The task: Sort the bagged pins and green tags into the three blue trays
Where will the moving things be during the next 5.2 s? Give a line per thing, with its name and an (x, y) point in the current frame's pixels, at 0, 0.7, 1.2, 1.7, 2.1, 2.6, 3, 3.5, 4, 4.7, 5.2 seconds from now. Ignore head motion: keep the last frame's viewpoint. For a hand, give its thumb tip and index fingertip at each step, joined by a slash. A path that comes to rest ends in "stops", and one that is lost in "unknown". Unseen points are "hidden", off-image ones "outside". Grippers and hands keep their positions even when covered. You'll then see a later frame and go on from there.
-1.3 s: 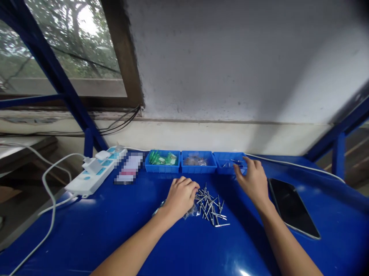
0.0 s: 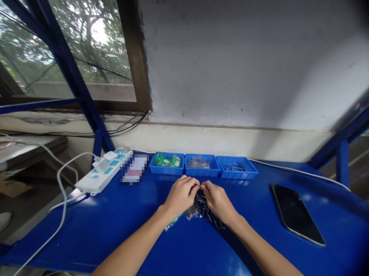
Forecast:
silver metal pin: (200, 186) (197, 186) (203, 184) (199, 185) (230, 161) hidden hidden hidden hidden hidden hidden
bag of green tags: hidden hidden hidden hidden (179, 199) (177, 194) (198, 182) (197, 186) (198, 181) (173, 151) (178, 160)
left hand: (197, 186)/(199, 189) (192, 183)/(191, 192) (199, 186)/(200, 185) (194, 181)/(191, 191) (186, 180)/(185, 181) (176, 186)/(176, 190) (195, 195)/(198, 199) (192, 188)/(194, 191) (195, 190)/(199, 192) (173, 152)/(172, 148) (184, 160)/(179, 162)
right hand: (203, 186)/(200, 191) (203, 189)/(200, 190) (207, 185)/(206, 188) (203, 189)/(202, 187) (232, 168)/(235, 163) (210, 182)/(209, 181) (202, 184)/(200, 190) (207, 196)/(198, 190) (204, 189)/(200, 191) (204, 195)/(198, 187) (202, 196)/(196, 190)

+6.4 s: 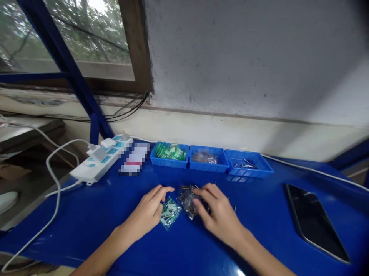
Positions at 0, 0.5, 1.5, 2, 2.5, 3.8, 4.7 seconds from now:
bag of green tags: (170, 212) (172, 205) (184, 182) (189, 182) (180, 183) (178, 156) hidden
left hand: (157, 204)/(174, 190) (162, 177)/(169, 160) (177, 179)/(183, 190) (180, 186)/(185, 185) (180, 180)/(181, 187) (179, 163)/(183, 157) (188, 196)/(191, 190)
right hand: (197, 201)/(190, 193) (180, 210)/(171, 190) (194, 191)/(186, 182) (195, 179)/(188, 191) (193, 195)/(180, 182) (186, 208)/(187, 188) (196, 187)/(189, 185)

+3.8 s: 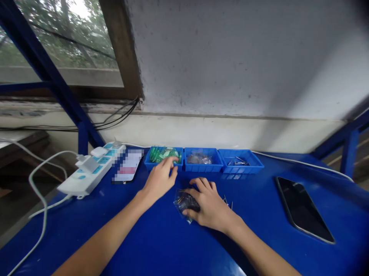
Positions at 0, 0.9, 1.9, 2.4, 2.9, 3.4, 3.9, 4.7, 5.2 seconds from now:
clear bag of pins: hidden (183, 196) (184, 189) (188, 186) (183, 182) (190, 182) (163, 168) hidden hidden
clear bag of pins: hidden hidden hidden hidden hidden hidden hidden (186, 198) (186, 190)
left hand: (174, 167)/(178, 161) (186, 200)/(188, 193) (179, 179)/(187, 190) (179, 191)/(191, 186) (178, 179)/(182, 181) (183, 188)/(187, 189) (164, 166)/(163, 161) (180, 198)/(185, 191) (179, 196)/(185, 198)
right hand: (184, 212)/(184, 191) (193, 189)/(186, 188) (192, 195)/(184, 192) (193, 181)/(190, 190) (193, 191)/(185, 184) (193, 182)/(189, 184) (190, 193)/(183, 189) (193, 186)/(189, 183) (193, 180)/(193, 194)

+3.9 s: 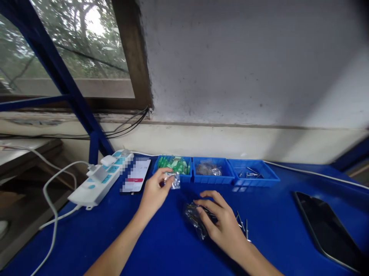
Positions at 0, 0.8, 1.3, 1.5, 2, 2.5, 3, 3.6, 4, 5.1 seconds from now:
clear bag of pins: hidden (197, 213) (198, 206) (199, 202) (201, 204) (217, 165) hidden hidden hidden hidden
clear bag of pins: hidden hidden hidden hidden hidden (188, 211) (189, 200) (194, 211) (204, 201) (296, 159)
left hand: (173, 178)/(173, 172) (190, 213)/(195, 206) (190, 212)/(197, 215) (195, 208)/(198, 207) (191, 208)/(200, 207) (187, 212)/(187, 206) (182, 202)/(188, 208) (182, 207)/(191, 221) (193, 212)/(199, 215) (206, 228)/(200, 212)
right hand: (202, 209)/(194, 204) (205, 201)/(200, 197) (205, 195)/(205, 210) (206, 200)/(202, 200) (203, 196)/(203, 213) (233, 172)/(230, 164) (207, 206)/(211, 208) (200, 201)/(197, 218) (208, 198)/(209, 190) (277, 164)/(279, 159)

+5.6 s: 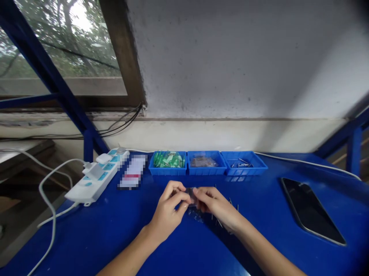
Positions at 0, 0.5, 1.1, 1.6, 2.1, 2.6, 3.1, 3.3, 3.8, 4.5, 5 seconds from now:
clear bag of pins: (191, 195) (188, 188) (246, 147) hidden hidden hidden hidden hidden hidden hidden hidden
clear bag of pins: (196, 215) (196, 215) (198, 209) (191, 197) (192, 187) (194, 192) (233, 150) hidden hidden hidden hidden
silver metal pin: hidden hidden hidden hidden hidden hidden hidden (195, 185) (191, 189) (246, 157) hidden
left hand: (184, 198)/(189, 203) (183, 186)/(185, 191) (197, 209)/(193, 196) (184, 196)/(189, 194) (188, 193)/(190, 192) (183, 193)/(191, 190) (190, 192)/(190, 195) (188, 186)/(189, 189) (187, 188)/(188, 186) (187, 183)/(190, 177) (190, 187)/(191, 189)
right hand: (193, 188)/(195, 207) (200, 195)/(191, 192) (253, 153)/(252, 155) (207, 178)/(209, 191) (199, 188)/(196, 189) (197, 183)/(193, 197) (234, 157)/(234, 152) (200, 189)/(198, 182) (197, 190)/(197, 192) (248, 160)/(250, 155) (198, 192)/(196, 187)

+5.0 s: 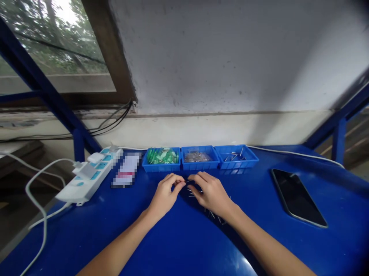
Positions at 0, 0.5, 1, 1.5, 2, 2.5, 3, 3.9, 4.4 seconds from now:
silver metal pin: (187, 182) (188, 182) (230, 157) hidden hidden hidden hidden hidden hidden
silver metal pin: hidden hidden hidden (189, 186) (205, 165) hidden hidden hidden hidden
silver metal pin: hidden hidden hidden hidden hidden (187, 187) (213, 161) hidden hidden
left hand: (183, 182)/(184, 184) (183, 182)/(184, 184) (187, 192)/(189, 193) (184, 184)/(184, 190) (187, 186)/(189, 185) (182, 186)/(183, 189) (191, 185)/(194, 182) (185, 180)/(186, 188) (190, 190)/(189, 194)
right hand: (191, 186)/(189, 181) (193, 184)/(193, 185) (229, 158)/(232, 153) (195, 185)/(193, 187) (211, 169)/(212, 175) (192, 186)/(191, 182) (216, 164)/(217, 171) (195, 184)/(194, 186) (215, 167)/(216, 164)

